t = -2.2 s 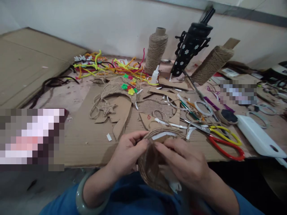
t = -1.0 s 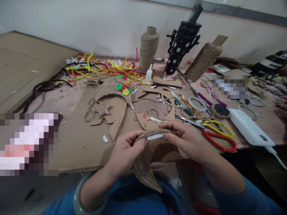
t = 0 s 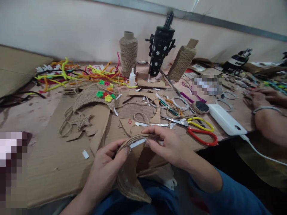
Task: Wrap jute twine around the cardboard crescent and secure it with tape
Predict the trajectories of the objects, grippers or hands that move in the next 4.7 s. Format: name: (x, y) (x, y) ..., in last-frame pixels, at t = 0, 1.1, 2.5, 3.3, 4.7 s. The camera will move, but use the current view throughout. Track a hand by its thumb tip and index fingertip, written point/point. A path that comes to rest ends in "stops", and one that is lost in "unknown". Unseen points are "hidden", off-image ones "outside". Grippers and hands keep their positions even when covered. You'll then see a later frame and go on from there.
twine-edged cardboard crescent: (128, 167) (125, 169) (131, 167) (134, 175) (133, 171)
white tape backing strip: (139, 143) (139, 140) (138, 145) (142, 148) (150, 143)
left hand: (133, 146)/(133, 142) (131, 145)/(130, 137) (133, 149)/(138, 142) (134, 150)/(141, 147) (130, 142)/(144, 149)
right hand: (149, 142)/(142, 134) (155, 139)/(149, 136) (143, 139)/(139, 139) (147, 141)/(141, 138) (154, 134)/(146, 135)

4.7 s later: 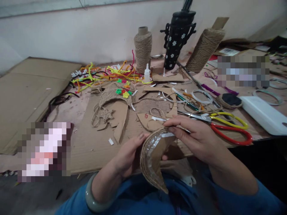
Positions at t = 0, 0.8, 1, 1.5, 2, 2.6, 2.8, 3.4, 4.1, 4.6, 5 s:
twine-edged cardboard crescent: (152, 158) (154, 165) (153, 164) (155, 155) (155, 154) (155, 152) (156, 152) (156, 151) stops
white tape backing strip: (167, 135) (166, 140) (163, 138) (160, 133) (160, 133) (162, 130) stops
left hand: (148, 133)/(161, 140) (153, 141)/(163, 142) (152, 143)/(163, 140) (153, 141)/(160, 133) (153, 142)/(162, 135) (153, 142)/(160, 132) stops
right hand: (170, 127)/(163, 127) (169, 130)/(161, 128) (169, 128)/(164, 124) (163, 137)/(161, 139) (165, 135)/(162, 139) stops

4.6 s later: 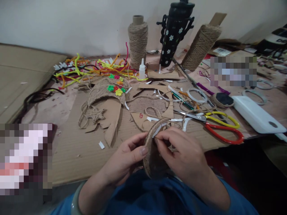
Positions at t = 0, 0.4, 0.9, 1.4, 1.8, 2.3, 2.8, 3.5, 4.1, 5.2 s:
twine-edged cardboard crescent: (152, 154) (151, 154) (151, 153) (152, 153) (152, 153) (151, 153) (151, 153) (145, 153) (142, 149) (146, 164)
white tape backing strip: (158, 130) (157, 130) (157, 129) (159, 127) (160, 127) (160, 126) (164, 125) (171, 121) (217, 133) hidden
left hand: (149, 148)/(153, 134) (149, 148)/(154, 135) (148, 147)/(153, 135) (148, 147)/(154, 134) (147, 146)/(153, 134) (147, 148)/(153, 134) (144, 146)/(151, 137) (138, 146)/(149, 135) (133, 142)/(143, 136) (138, 150)/(152, 141)
right hand: (160, 136)/(156, 142) (161, 137)/(157, 142) (161, 135)/(159, 140) (167, 132)/(165, 136) (159, 137)/(158, 137) (166, 132)/(163, 137) (173, 126)/(171, 130) (181, 124)/(178, 126) (228, 134)/(219, 133) (165, 120)/(159, 120)

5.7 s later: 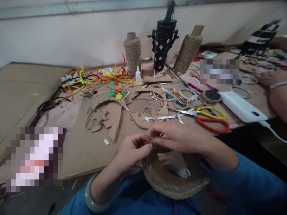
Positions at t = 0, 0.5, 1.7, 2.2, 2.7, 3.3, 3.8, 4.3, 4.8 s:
twine-edged cardboard crescent: (162, 180) (163, 178) (161, 188) (157, 177) (159, 168) (161, 179) (160, 166) (160, 167) (156, 161)
loose jute twine strand: (151, 113) (153, 116) (169, 122) (234, 134) (241, 172) (162, 142) (170, 149) (165, 139) (155, 136)
left hand: (156, 147)/(152, 148) (153, 141)/(149, 143) (137, 137)/(134, 141) (135, 135)/(133, 137) (139, 137)/(134, 137) (140, 144)/(137, 145) (139, 146)/(138, 147) (143, 149)/(143, 148) (144, 146)/(143, 146)
right hand: (155, 140)/(151, 141) (161, 130)/(157, 131) (198, 110)/(193, 111) outside outside/(281, 159) (172, 144)/(154, 133) (197, 170)/(182, 157) (171, 163)/(165, 136) (160, 142)/(154, 139)

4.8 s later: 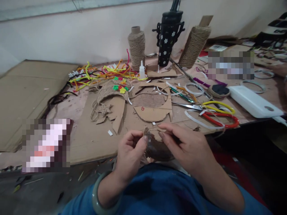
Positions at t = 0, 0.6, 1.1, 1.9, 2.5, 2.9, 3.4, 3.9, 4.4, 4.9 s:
twine-edged cardboard crescent: (158, 150) (153, 145) (152, 144) (152, 144) (167, 139) (173, 134) (173, 134) (174, 133) (170, 133) (170, 133)
loose jute twine strand: (158, 128) (153, 131) (149, 134) (148, 134) (148, 131) (152, 127) (148, 130) (148, 130) (145, 136) (145, 136)
left hand: (146, 136)/(145, 137) (146, 132)/(145, 134) (144, 132)/(144, 134) (144, 133)/(145, 133) (146, 127)/(146, 130) (147, 127)/(145, 132) (147, 126)/(145, 131) (145, 123)/(145, 129) (144, 124)/(140, 128) (145, 124)/(142, 128)
right hand: (163, 132)/(156, 129) (157, 135)/(150, 133) (154, 138)/(146, 132) (151, 139)/(145, 134) (153, 143)/(148, 132) (152, 144)/(147, 131) (151, 145)/(145, 134) (151, 145)/(144, 133) (154, 148)/(148, 138) (153, 147)/(148, 140)

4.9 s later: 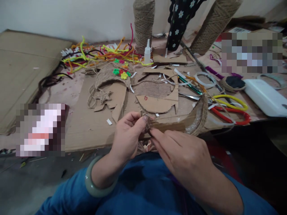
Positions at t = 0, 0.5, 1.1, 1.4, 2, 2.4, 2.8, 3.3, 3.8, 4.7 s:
twine-edged cardboard crescent: (178, 127) (178, 125) (180, 125) (166, 137) (166, 139) (167, 140) (168, 142) (176, 143) (176, 149) (175, 147)
loose jute twine strand: (148, 128) (149, 128) (151, 130) (161, 126) (163, 125) (163, 125) (164, 126) (171, 127) (170, 128) (168, 125)
left hand: (150, 115)/(146, 119) (154, 121)/(149, 117) (152, 120)/(150, 116) (159, 125)/(157, 120) (163, 131)/(166, 124) (166, 133)/(166, 125) (166, 133)/(168, 126) (170, 132)/(174, 125) (168, 133)/(173, 128) (165, 130)/(168, 127)
right hand: (156, 140)/(152, 132) (157, 142)/(151, 130) (159, 142)/(154, 135) (167, 131)/(162, 130) (168, 125)/(166, 126) (168, 125)/(167, 129) (171, 127)/(168, 130) (176, 128)/(173, 132) (175, 129)/(172, 133) (171, 123)/(168, 127)

